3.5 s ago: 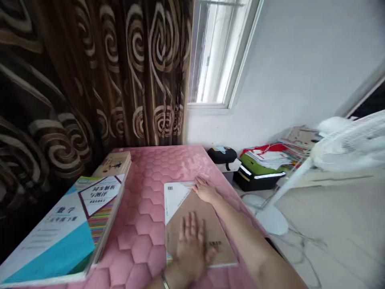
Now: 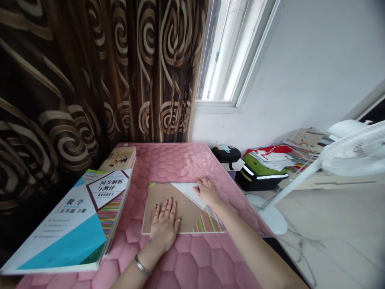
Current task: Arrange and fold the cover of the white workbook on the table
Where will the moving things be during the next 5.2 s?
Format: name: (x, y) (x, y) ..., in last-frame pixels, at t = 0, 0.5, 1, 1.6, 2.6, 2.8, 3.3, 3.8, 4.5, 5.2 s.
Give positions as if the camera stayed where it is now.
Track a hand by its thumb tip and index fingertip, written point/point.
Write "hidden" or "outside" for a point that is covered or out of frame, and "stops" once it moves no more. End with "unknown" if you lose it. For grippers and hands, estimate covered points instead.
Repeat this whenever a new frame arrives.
white and tan workbook: (180, 206) (182, 206) (200, 161) (181, 207) (183, 208) (183, 209) (182, 207) (180, 207) (180, 204) (179, 202)
left hand: (177, 218)/(176, 202) (176, 219)/(174, 203) (161, 209)/(159, 200) (161, 216)/(163, 202) (186, 197)/(182, 187) (175, 185)/(171, 176) (180, 213)/(178, 198) (171, 224)/(171, 207) (159, 242)/(167, 224) (175, 188)/(174, 176)

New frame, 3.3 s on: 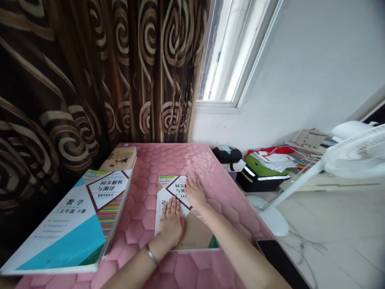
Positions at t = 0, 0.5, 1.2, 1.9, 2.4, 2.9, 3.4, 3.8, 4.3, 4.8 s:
white and tan workbook: (182, 208) (180, 208) (180, 205) (179, 202) stops
left hand: (180, 213)/(178, 199) (171, 225)/(171, 208) (159, 242)/(167, 224) (175, 188)/(174, 177) (173, 182)/(168, 173) (170, 181)/(165, 173) (172, 183)/(169, 174) (177, 214)/(177, 200) (163, 222)/(164, 206) (163, 221)/(163, 206)
right hand: (183, 189)/(184, 181) (192, 226)/(194, 209) (202, 224)/(200, 212) (168, 182)/(166, 175) (176, 175)/(183, 170) (179, 177)/(184, 172) (187, 199)/(191, 189) (187, 200)/(190, 189) (185, 202)/(188, 192) (189, 224)/(188, 209)

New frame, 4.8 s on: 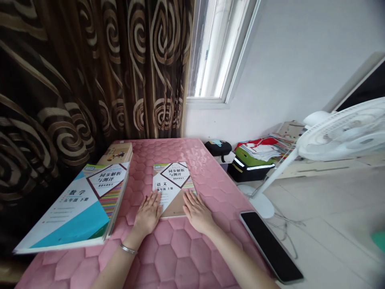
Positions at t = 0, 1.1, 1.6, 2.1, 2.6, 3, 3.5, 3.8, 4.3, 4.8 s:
left hand: (161, 205)/(160, 193) (161, 215)/(165, 212) (151, 217)/(157, 212) (171, 216)/(176, 212) (151, 218)/(157, 213) (153, 218)/(157, 214) (151, 219)/(157, 214) (144, 203)/(146, 197) (145, 179)/(144, 176) (147, 189)/(148, 187)
right hand: (184, 205)/(182, 194) (186, 215)/(186, 213) (204, 212)/(199, 209) (181, 218)/(182, 210) (204, 212)/(199, 209) (186, 185)/(182, 182) (179, 167)/(178, 164) (192, 171)/(193, 167) (198, 182)/(205, 186) (201, 184)/(204, 190)

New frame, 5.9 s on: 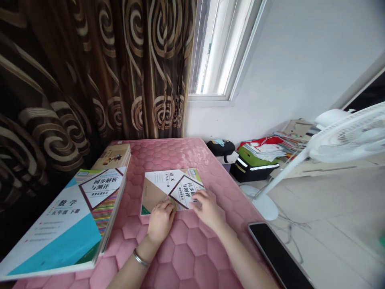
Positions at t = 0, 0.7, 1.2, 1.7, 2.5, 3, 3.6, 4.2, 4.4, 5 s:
left hand: (172, 211)/(175, 209) (141, 212)/(149, 211) (161, 213)/(165, 211) (153, 212)/(159, 212) (171, 210)/(176, 210) (157, 214)/(164, 213) (159, 201)/(163, 201) (151, 187)/(156, 183) (154, 192)/(159, 189) (166, 210)/(169, 209)
right hand: (192, 202)/(191, 200) (211, 204)/(208, 204) (191, 210)/(189, 208) (195, 207)/(192, 208) (180, 210)/(178, 208) (201, 196)/(199, 196) (188, 171)/(188, 173) (193, 188)/(191, 188) (193, 188)/(191, 187) (178, 209)/(176, 208)

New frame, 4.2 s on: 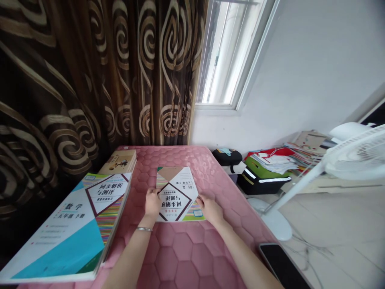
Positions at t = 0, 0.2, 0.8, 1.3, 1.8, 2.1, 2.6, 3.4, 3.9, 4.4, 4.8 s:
white and tan workbook: (178, 192) (178, 193) (177, 193) (177, 193) (177, 193) (176, 193) (177, 193) (176, 190) (170, 197) (173, 187) (174, 187)
left hand: (156, 194)/(161, 190) (158, 201)/(163, 197) (170, 220)/(173, 219) (149, 221)/(153, 222) (174, 220)/(179, 216) (157, 221)/(160, 219) (168, 222)/(172, 220) (151, 213)/(158, 213) (172, 231)/(173, 224) (150, 212)/(155, 210) (162, 208)/(164, 207)
right hand: (199, 199)/(197, 198) (199, 198)/(197, 197) (182, 220)/(181, 220) (207, 217)/(200, 216) (178, 223)/(179, 219) (197, 219)/(195, 217) (188, 222)/(189, 218) (196, 203)/(193, 197) (195, 187)/(194, 184) (204, 193)/(204, 196) (207, 197)/(206, 200)

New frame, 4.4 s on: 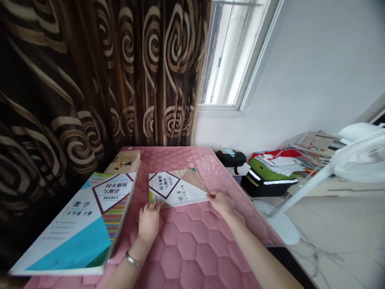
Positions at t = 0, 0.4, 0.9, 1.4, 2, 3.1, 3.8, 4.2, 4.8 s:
white and tan workbook: (176, 187) (177, 187) (178, 187) (178, 187) (178, 186) (178, 186) (182, 188) (184, 202) (183, 200)
left hand: (154, 211)/(159, 209) (165, 207)/(168, 207) (172, 204)/(172, 207) (151, 205)/(153, 207) (170, 204)/(172, 208) (172, 204)/(174, 207) (155, 196)/(155, 197) (165, 192)/(163, 186) (163, 200)/(165, 191)
right hand: (207, 194)/(207, 196) (210, 198)/(209, 200) (185, 204)/(185, 205) (210, 203)/(210, 204) (186, 204)/(186, 205) (183, 204)/(183, 205) (206, 216)/(203, 218) (164, 232)/(163, 235) (203, 202)/(202, 197)

